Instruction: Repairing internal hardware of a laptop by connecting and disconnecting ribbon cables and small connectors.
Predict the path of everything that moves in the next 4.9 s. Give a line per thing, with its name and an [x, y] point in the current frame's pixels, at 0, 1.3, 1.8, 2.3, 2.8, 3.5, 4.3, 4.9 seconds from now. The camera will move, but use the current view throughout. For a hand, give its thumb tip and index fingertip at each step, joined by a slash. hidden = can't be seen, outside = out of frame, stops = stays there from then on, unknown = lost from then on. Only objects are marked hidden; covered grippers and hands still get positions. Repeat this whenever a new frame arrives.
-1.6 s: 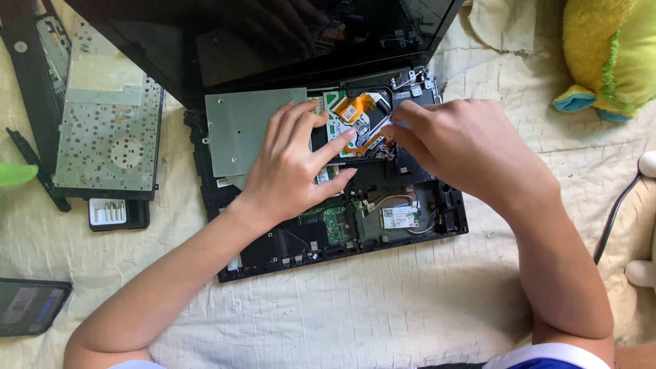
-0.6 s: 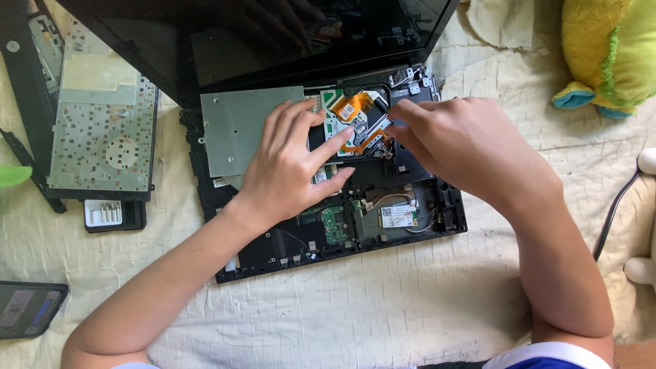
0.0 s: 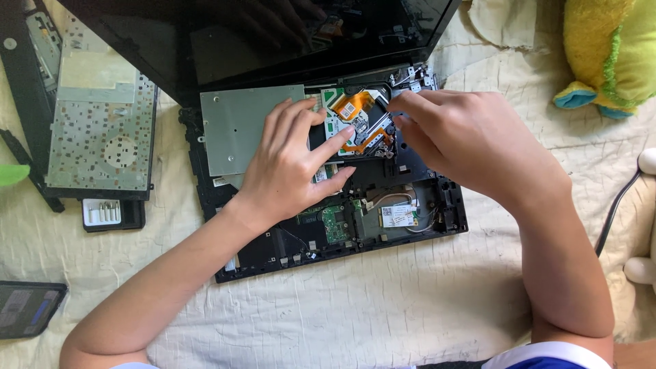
right hand: [407, 119]/[402, 106] [388, 156]/[371, 129] [386, 159]/[363, 126] [405, 114]/[405, 108] [404, 111]/[404, 111] [404, 129]/[392, 108] [394, 119]/[393, 106] [405, 127]/[384, 111]

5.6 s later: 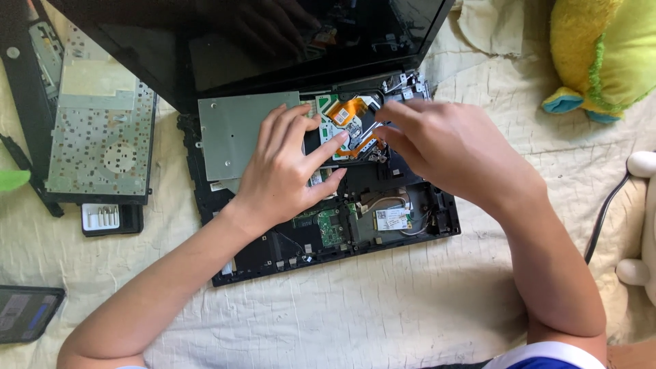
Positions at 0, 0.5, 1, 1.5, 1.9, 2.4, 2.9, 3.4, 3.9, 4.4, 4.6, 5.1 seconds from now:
right hand: [384, 132]/[392, 121] [388, 130]/[402, 133] [388, 129]/[395, 128] [394, 134]/[390, 120] [388, 133]/[387, 115] [383, 147]/[376, 133] [380, 149]/[373, 130] [380, 146]/[378, 133] [380, 144]/[373, 125] stops

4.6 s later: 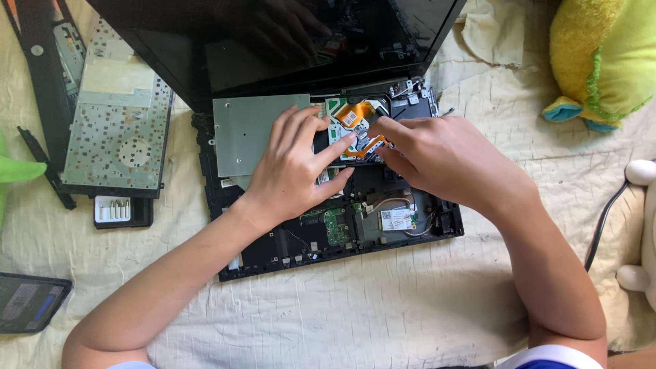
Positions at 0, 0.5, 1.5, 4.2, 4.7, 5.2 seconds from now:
right hand: [388, 150]/[380, 129] [387, 149]/[381, 131] [379, 150]/[384, 147] [393, 144]/[404, 147] [392, 144]/[402, 146] [393, 151]/[397, 144]

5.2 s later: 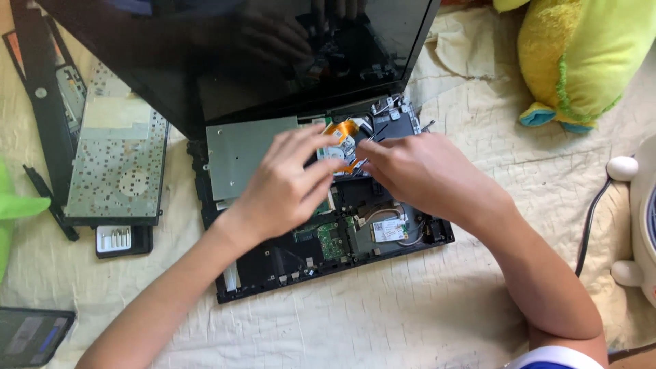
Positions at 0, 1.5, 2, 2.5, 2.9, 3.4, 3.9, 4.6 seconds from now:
left hand: [330, 175]/[341, 161] [332, 184]/[339, 164] [336, 179]/[335, 170] [334, 179]/[335, 172] [334, 179]/[336, 172] [334, 179]/[337, 172] [334, 180]/[337, 171] [331, 174]/[340, 146]
right hand: [373, 163]/[376, 156] [353, 170]/[366, 164] [354, 164]/[355, 164] [358, 166]/[357, 166] [356, 166]/[357, 165] [358, 162]/[357, 167] [361, 163]/[360, 166] [361, 163]/[355, 163]

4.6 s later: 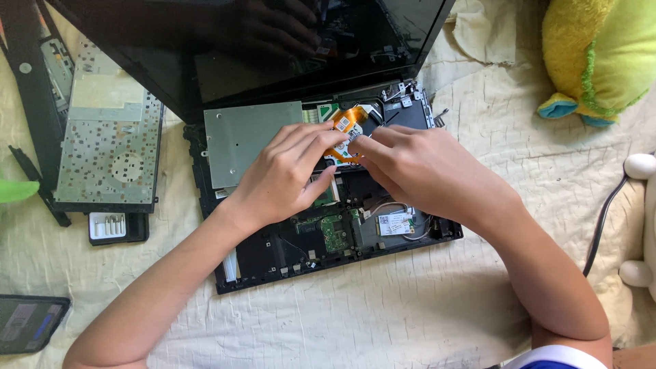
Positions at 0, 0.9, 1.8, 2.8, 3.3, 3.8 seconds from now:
left hand: [336, 163]/[347, 133] [311, 159]/[339, 133] [309, 157]/[339, 134] [297, 143]/[337, 127] [298, 144]/[336, 127] [307, 147]/[333, 138]
right hand: [368, 152]/[362, 152] [359, 160]/[350, 144] [354, 155]/[350, 142] [347, 149]/[338, 142] [348, 148]/[343, 146] [340, 147]/[323, 129]

